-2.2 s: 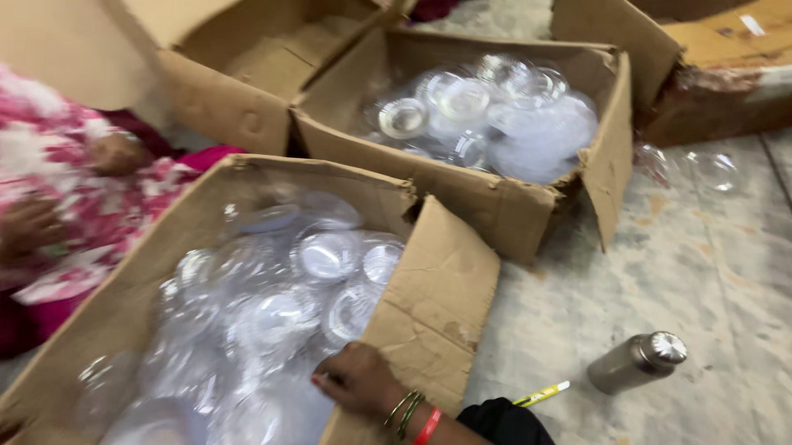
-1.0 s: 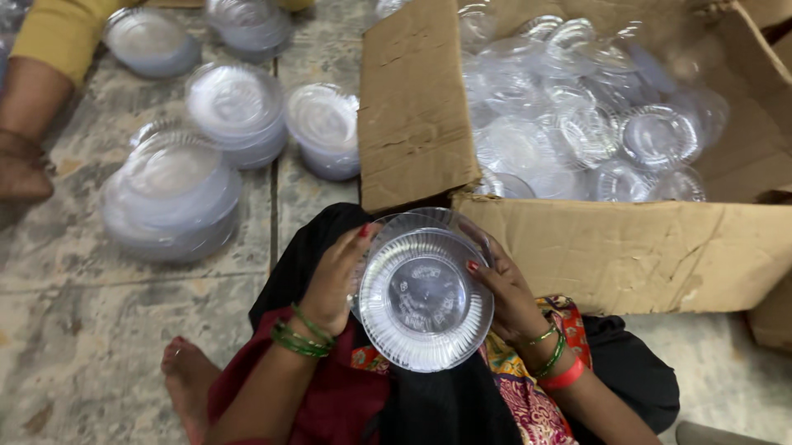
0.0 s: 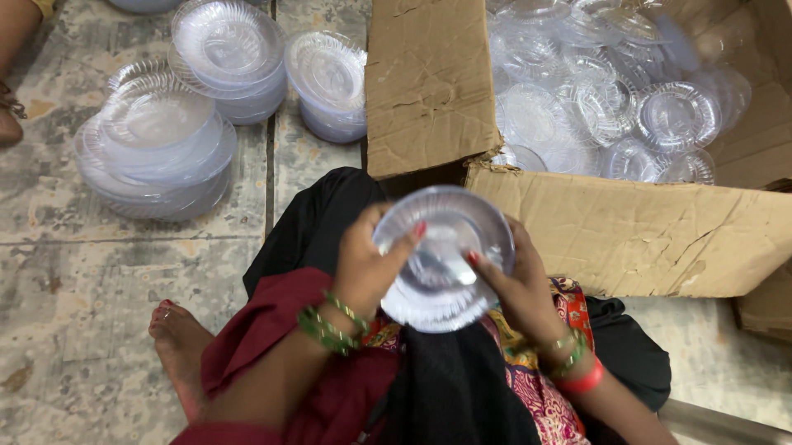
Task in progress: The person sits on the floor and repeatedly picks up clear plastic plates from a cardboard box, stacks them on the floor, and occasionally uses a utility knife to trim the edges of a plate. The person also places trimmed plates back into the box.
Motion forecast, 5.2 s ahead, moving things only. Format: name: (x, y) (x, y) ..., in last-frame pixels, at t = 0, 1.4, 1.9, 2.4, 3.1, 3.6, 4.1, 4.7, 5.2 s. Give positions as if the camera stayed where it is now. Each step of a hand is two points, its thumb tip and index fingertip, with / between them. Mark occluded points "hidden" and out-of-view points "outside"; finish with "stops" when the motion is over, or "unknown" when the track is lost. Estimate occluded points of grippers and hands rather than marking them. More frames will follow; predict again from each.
stack of clear plastic plates: (442, 260) (456, 235) (455, 252) (453, 252) (453, 257) (459, 256) (446, 258) (446, 272) (445, 268)
left hand: (419, 228)/(410, 215) (438, 233)/(424, 207) (443, 256)/(437, 229) (439, 256)/(429, 230) (439, 259)/(432, 234) (436, 258)/(427, 228) (426, 256)/(424, 222) (446, 232)/(446, 236) (445, 227)/(437, 220)
right hand: (469, 258)/(480, 218) (514, 222)/(527, 188) (475, 255)/(475, 228) (474, 255)/(480, 225) (459, 262)/(464, 228) (482, 257)/(493, 220) (639, 286)/(652, 269) (603, 340)/(610, 349) (650, 344)/(660, 359)

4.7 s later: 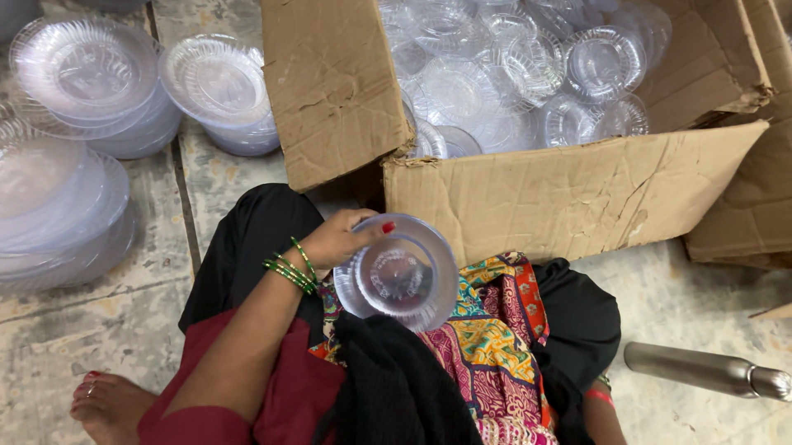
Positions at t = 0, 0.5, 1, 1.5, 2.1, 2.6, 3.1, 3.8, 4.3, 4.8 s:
yellow utility knife: hidden (625, 298) (628, 228) (505, 235) (631, 260) (551, 247) (539, 248) (515, 256) (517, 265) (517, 269)
clear plastic plate: hidden hidden hidden hidden (441, 250) (470, 280) (478, 296) (469, 298) (467, 302) (467, 306)
left hand: (390, 230)/(393, 231) (389, 224)/(381, 217) (376, 227)/(378, 210) (384, 241)/(384, 219) (435, 196)/(447, 199) (481, 237)/(485, 243) (496, 251)/(502, 259) (490, 253)/(497, 259) (490, 260)/(499, 264) (490, 266)/(499, 271)
right hand: (569, 297)/(576, 305) (611, 293)/(623, 306) (614, 252)/(622, 248) (507, 247)/(515, 218) (603, 225)/(584, 238) (546, 258)/(530, 239) (555, 289)/(525, 264) (543, 317)/(505, 274) (538, 328)/(500, 275) (530, 335)/(514, 284)

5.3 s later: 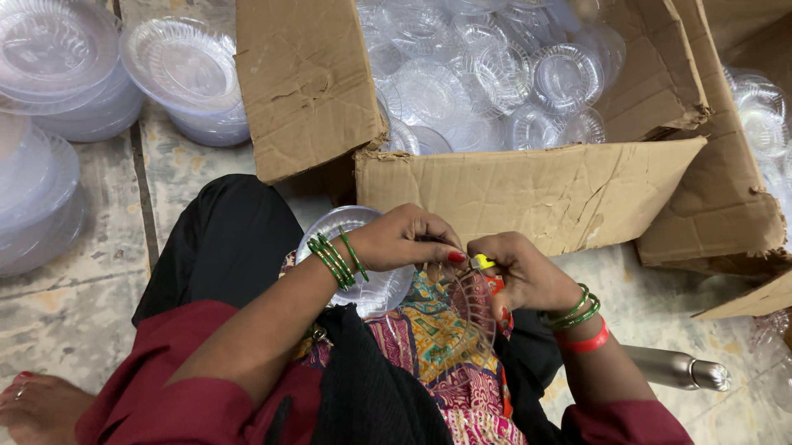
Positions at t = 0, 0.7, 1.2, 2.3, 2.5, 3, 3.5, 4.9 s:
yellow utility knife: (484, 262) (485, 266) (480, 268) (483, 274) (482, 272) (484, 291) (483, 291) (467, 315)
clear plastic plate: (434, 300) (432, 299) (431, 301) (422, 306) (423, 303) (417, 306) (416, 303) (402, 289)
left hand: (452, 255)/(460, 260) (446, 253)/(454, 259) (449, 260)/(458, 265) (430, 245)/(438, 252) (432, 245)/(438, 252) (429, 249)/(438, 256) (420, 244)/(429, 252) (391, 228)/(399, 241)
right hand: (490, 315)/(492, 272) (491, 310)/(488, 271) (490, 322)/(493, 270) (483, 345)/(478, 276) (483, 363)/(483, 275) (478, 366)/(480, 293) (472, 358)/(478, 289) (442, 352)/(471, 307)

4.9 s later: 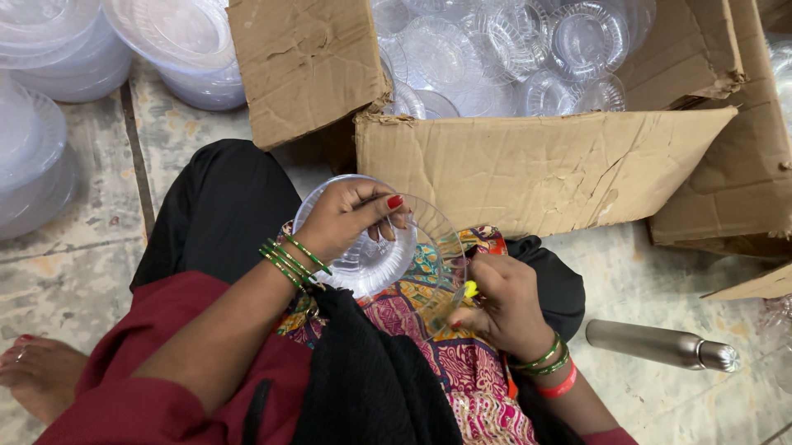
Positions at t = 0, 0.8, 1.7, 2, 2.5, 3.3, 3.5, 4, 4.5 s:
yellow utility knife: (470, 290) (468, 270) (509, 261) (521, 237) (505, 162) (487, 212) stops
clear plastic plate: (403, 262) (396, 259) (413, 231) (419, 237) (420, 211) (401, 200) (399, 196) (409, 199) (409, 206)
left hand: (393, 199)/(402, 213) (377, 195)/(388, 204) (366, 177)/(376, 181) (385, 186)/(396, 181) (385, 172)/(393, 170) (343, 154)/(352, 158) (340, 155)/(351, 157) (322, 142)/(364, 162) (315, 144)/(363, 164)
right hand: (443, 327)/(475, 282) (441, 323)/(468, 268) (481, 256)/(483, 234) (487, 221)/(485, 215) (459, 173)/(464, 173) (480, 191)/(461, 181) (473, 195)/(458, 180) (477, 189)/(461, 183) (473, 197)/(460, 193)

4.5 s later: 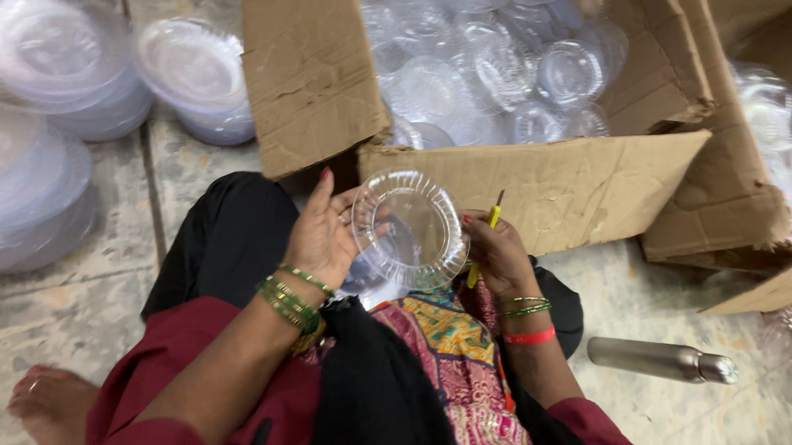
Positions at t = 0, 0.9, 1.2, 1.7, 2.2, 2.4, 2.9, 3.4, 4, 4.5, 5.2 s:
yellow utility knife: (486, 239) (531, 233) (439, 243) (445, 241) (492, 215) (508, 223) (490, 252) (488, 260) (485, 254) (488, 268) (489, 281)
clear plastic plate: hidden hidden hidden hidden (407, 248) (414, 260) (423, 284) (425, 293) (424, 292) (426, 295) (421, 298)
left hand: (321, 174)/(366, 192) (339, 221)/(324, 203) (345, 234)/(338, 231) (354, 224)/(337, 200) (410, 194)/(409, 194) (415, 196)/(419, 199) (441, 234)/(441, 237) (448, 245)/(445, 247) (442, 240)/(441, 243) (445, 245)/(444, 248) (433, 238)/(431, 240)
right hand: (470, 220)/(458, 216) (522, 219)/(513, 212) (413, 249)/(411, 221) (420, 239)/(419, 220) (460, 215)/(455, 204) (493, 217)/(484, 202) (504, 317)/(484, 265) (488, 337)/(492, 276) (485, 334)/(490, 262) (487, 342)/(489, 275) (480, 333)/(477, 273)

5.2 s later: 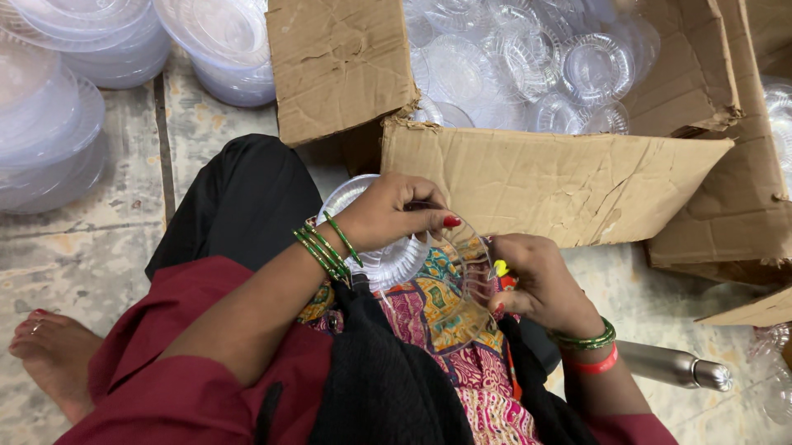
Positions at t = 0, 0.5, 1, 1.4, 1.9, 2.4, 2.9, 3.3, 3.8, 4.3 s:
yellow utility knife: (500, 268) (493, 257) (492, 263) (493, 268) (492, 265) (483, 266) (481, 273) (483, 273) (478, 265) (476, 275)
clear plastic plate: (429, 278) (427, 278) (428, 280) (427, 279) (420, 272) (412, 272) (411, 272) (409, 265) stops
left hand: (448, 220)/(445, 223) (441, 221)/(438, 224) (444, 225)/(441, 226) (443, 226)/(441, 229) (423, 207)/(420, 214) (421, 208)/(416, 217) (420, 208)/(416, 217) (408, 198)/(408, 204) (403, 200)/(401, 207) (404, 200)/(402, 209)
right hand: (487, 318)/(488, 260) (477, 340)/(489, 258) (478, 345)/(487, 262) (477, 343)/(468, 256) (472, 343)/(493, 269) (460, 341)/(484, 269) (461, 338)/(465, 265) (457, 339)/(479, 273) (448, 335)/(481, 272) (446, 336)/(455, 260)

